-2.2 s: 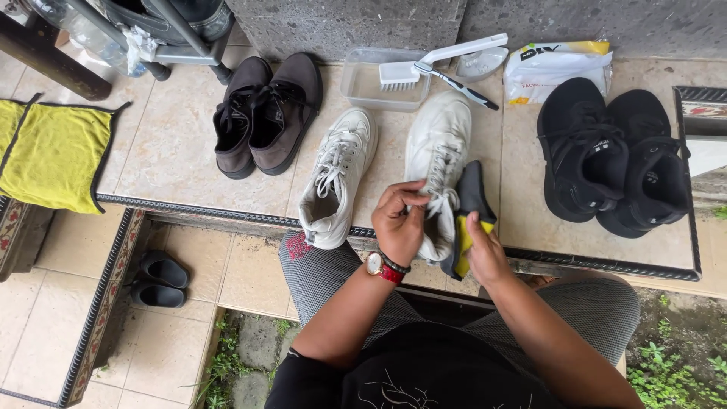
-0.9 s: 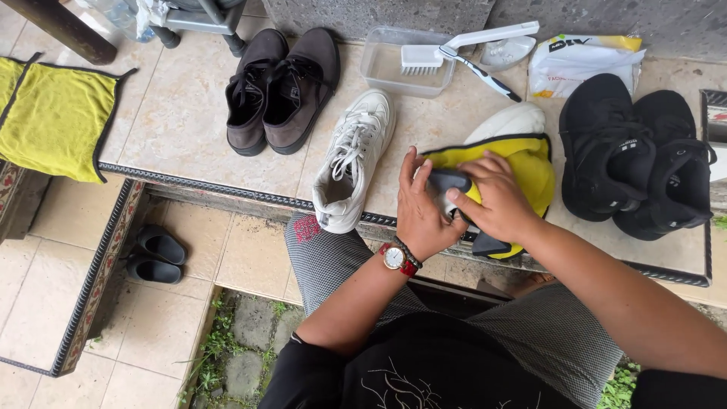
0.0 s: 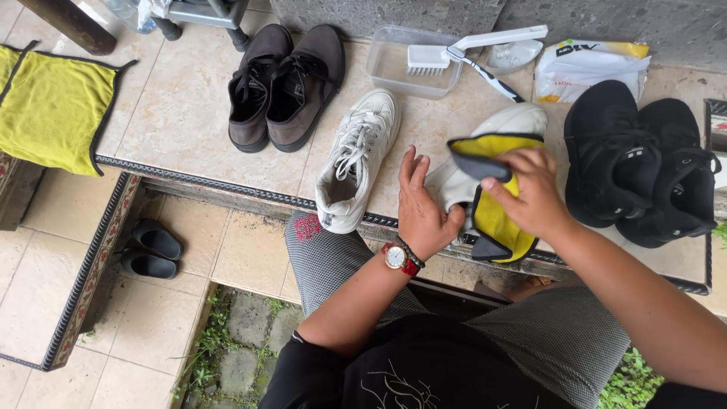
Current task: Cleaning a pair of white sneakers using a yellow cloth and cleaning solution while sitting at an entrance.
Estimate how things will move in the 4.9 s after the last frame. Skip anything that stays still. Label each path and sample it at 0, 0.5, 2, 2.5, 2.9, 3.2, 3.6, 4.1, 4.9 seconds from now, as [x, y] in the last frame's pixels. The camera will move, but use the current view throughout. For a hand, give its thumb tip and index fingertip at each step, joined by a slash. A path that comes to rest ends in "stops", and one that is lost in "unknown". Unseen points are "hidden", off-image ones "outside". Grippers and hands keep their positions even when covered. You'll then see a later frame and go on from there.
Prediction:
white lace-up sneaker: [468, 173] [484, 149] [449, 160] [448, 161] [464, 162] [464, 169] [465, 164] [477, 145] [476, 144]
yellow and grey cloth: [500, 193] [498, 192] [518, 199] [523, 209] [504, 223] [510, 217] [507, 212] [546, 191] [535, 205]
left hand: [452, 203]/[427, 154] [451, 202]/[428, 151] [463, 205]/[435, 193] [470, 223]/[450, 218] [476, 190]/[468, 203] [470, 189]/[465, 207] [488, 187]/[485, 210] [503, 161]/[509, 168] [507, 167]/[512, 176]
right hand: [485, 180]/[489, 171] [473, 187]/[472, 181] [499, 192]/[492, 222] [498, 192]/[484, 218] [490, 225]/[494, 179] [551, 193]/[529, 179] [487, 218]/[507, 190] [532, 201]/[578, 151] [515, 214]/[523, 170]

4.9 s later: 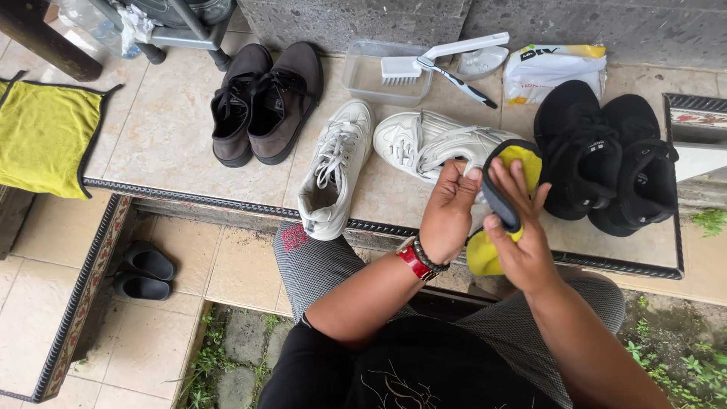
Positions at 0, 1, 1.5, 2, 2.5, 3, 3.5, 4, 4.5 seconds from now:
white lace-up sneaker: [445, 148] [469, 137] [459, 136] [467, 148] [434, 181] [432, 182] [425, 171] [438, 159] [435, 160]
yellow and grey cloth: [504, 202] [494, 204] [475, 215] [487, 228] [552, 221] [514, 225] [474, 202] [489, 209] [474, 206]
left hand: [475, 168]/[481, 176] [445, 148]/[450, 154] [431, 147]/[436, 151] [427, 143]/[429, 147] [479, 231]/[492, 211] [436, 249]/[447, 247] [434, 231]/[413, 204] [434, 211]/[425, 164] [432, 216]/[426, 185]
right hand: [487, 212]/[491, 170] [514, 172]/[493, 140] [492, 193]/[498, 152] [514, 200]/[502, 190] [627, 197]/[605, 189] [555, 191]/[541, 200] [459, 146]/[462, 143] [503, 147]/[493, 160] [466, 158]/[459, 162]

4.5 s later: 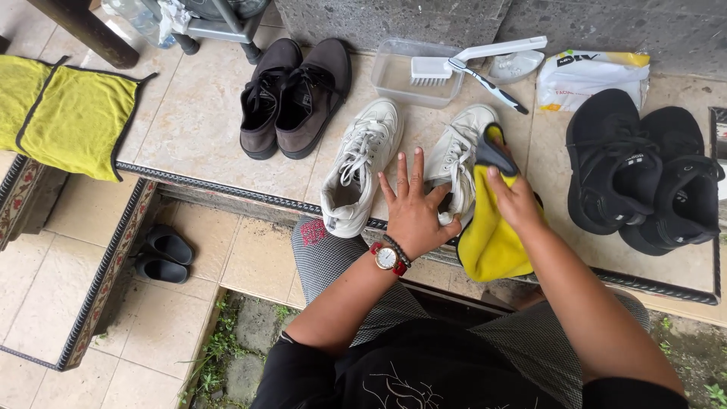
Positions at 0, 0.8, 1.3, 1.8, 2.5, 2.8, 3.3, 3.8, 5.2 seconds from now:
white lace-up sneaker: [460, 165] [458, 165] [456, 164] [459, 164] [455, 167] [451, 169] [448, 171] [445, 174] [443, 184]
yellow and grey cloth: [498, 214] [495, 219] [494, 190] [500, 214] [497, 197] [493, 187] [491, 193] stops
left hand: [453, 221]/[450, 189] [459, 220]/[448, 191] [457, 223]/[446, 183] [456, 224]/[447, 168] [455, 223]/[445, 175] [455, 222]/[444, 175] [457, 223]/[444, 177] [456, 221]/[442, 181] [457, 221]/[441, 189]
right hand: [492, 164]/[484, 167] [494, 184]/[490, 190] [499, 132]/[491, 138] [505, 178]/[492, 187] [499, 145]/[501, 160] [482, 116]/[477, 120] [455, 130]/[456, 118] [435, 136]/[442, 136] [415, 154]/[424, 159]

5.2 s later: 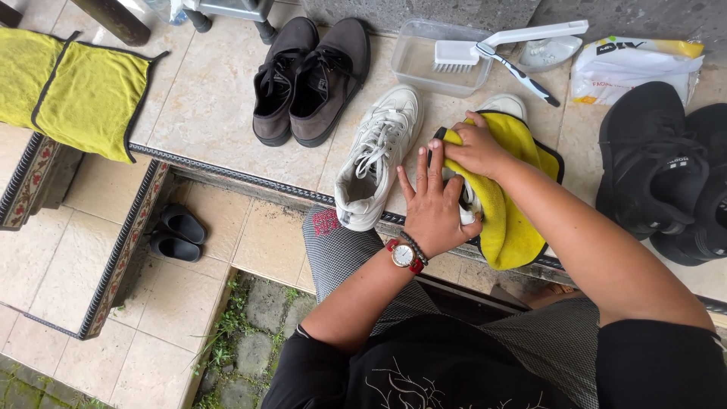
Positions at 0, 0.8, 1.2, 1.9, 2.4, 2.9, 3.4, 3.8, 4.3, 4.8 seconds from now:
white lace-up sneaker: [463, 180] [460, 176] [458, 172] [464, 172] [472, 163] [481, 162] stops
yellow and grey cloth: [511, 191] [511, 192] [511, 191] [508, 189] [512, 185] [516, 185] [520, 201] [525, 193] [520, 185] [525, 200]
left hand: [476, 219]/[460, 185] [474, 218]/[461, 182] [473, 218]/[461, 181] [473, 219]/[462, 180] [481, 220]/[462, 167] stops
right hand: [434, 145]/[443, 150] [448, 134]/[449, 141] [448, 123]/[450, 140] [476, 134]/[472, 132] [490, 140]/[491, 117] [526, 123]/[509, 127] [523, 162]/[511, 167] [512, 155]/[502, 161] [542, 117]/[524, 124] [533, 156]/[517, 169]

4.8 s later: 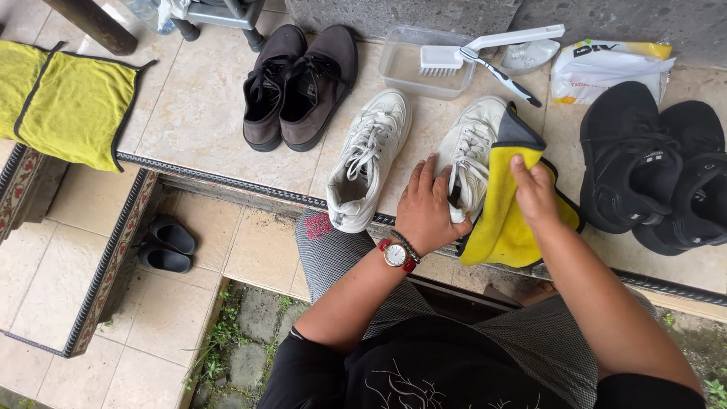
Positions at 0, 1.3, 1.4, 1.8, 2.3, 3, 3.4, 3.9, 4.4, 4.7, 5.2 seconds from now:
yellow and grey cloth: [513, 199] [514, 211] [515, 207] [518, 203] [513, 197] [509, 199] [517, 207] [517, 205] [517, 200] [519, 215] [518, 214]
right hand: [519, 156]/[505, 169] [514, 169]/[503, 170] [530, 157]/[517, 160] [501, 148]/[491, 159] [506, 132]/[493, 145] [517, 135]/[502, 151] [529, 153]/[513, 164] [505, 161]/[496, 174] [505, 146]/[489, 156] [522, 173]/[507, 177] [506, 185]/[494, 184]

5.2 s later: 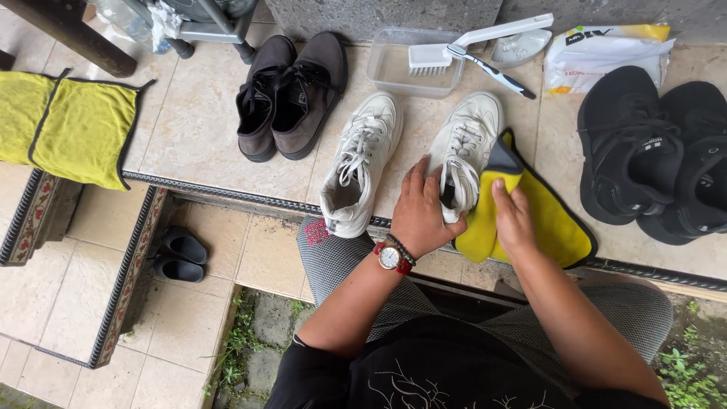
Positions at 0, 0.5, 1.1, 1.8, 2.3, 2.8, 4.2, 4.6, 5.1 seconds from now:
yellow and grey cloth: [520, 210] [522, 205] [524, 198] [514, 193] [512, 193] [515, 203] [519, 210] [514, 196] [519, 198]
left hand: [460, 219]/[440, 167] [460, 218]/[439, 167] [478, 226]/[437, 158] [465, 218]/[439, 158] stops
right hand: [505, 181]/[494, 181] [504, 165]/[501, 165] [507, 152]/[495, 150] [507, 124]/[497, 127] [532, 124]/[516, 131] [517, 156]/[502, 162] [512, 170]/[499, 176] [511, 127]/[497, 135] [518, 128]/[503, 134]

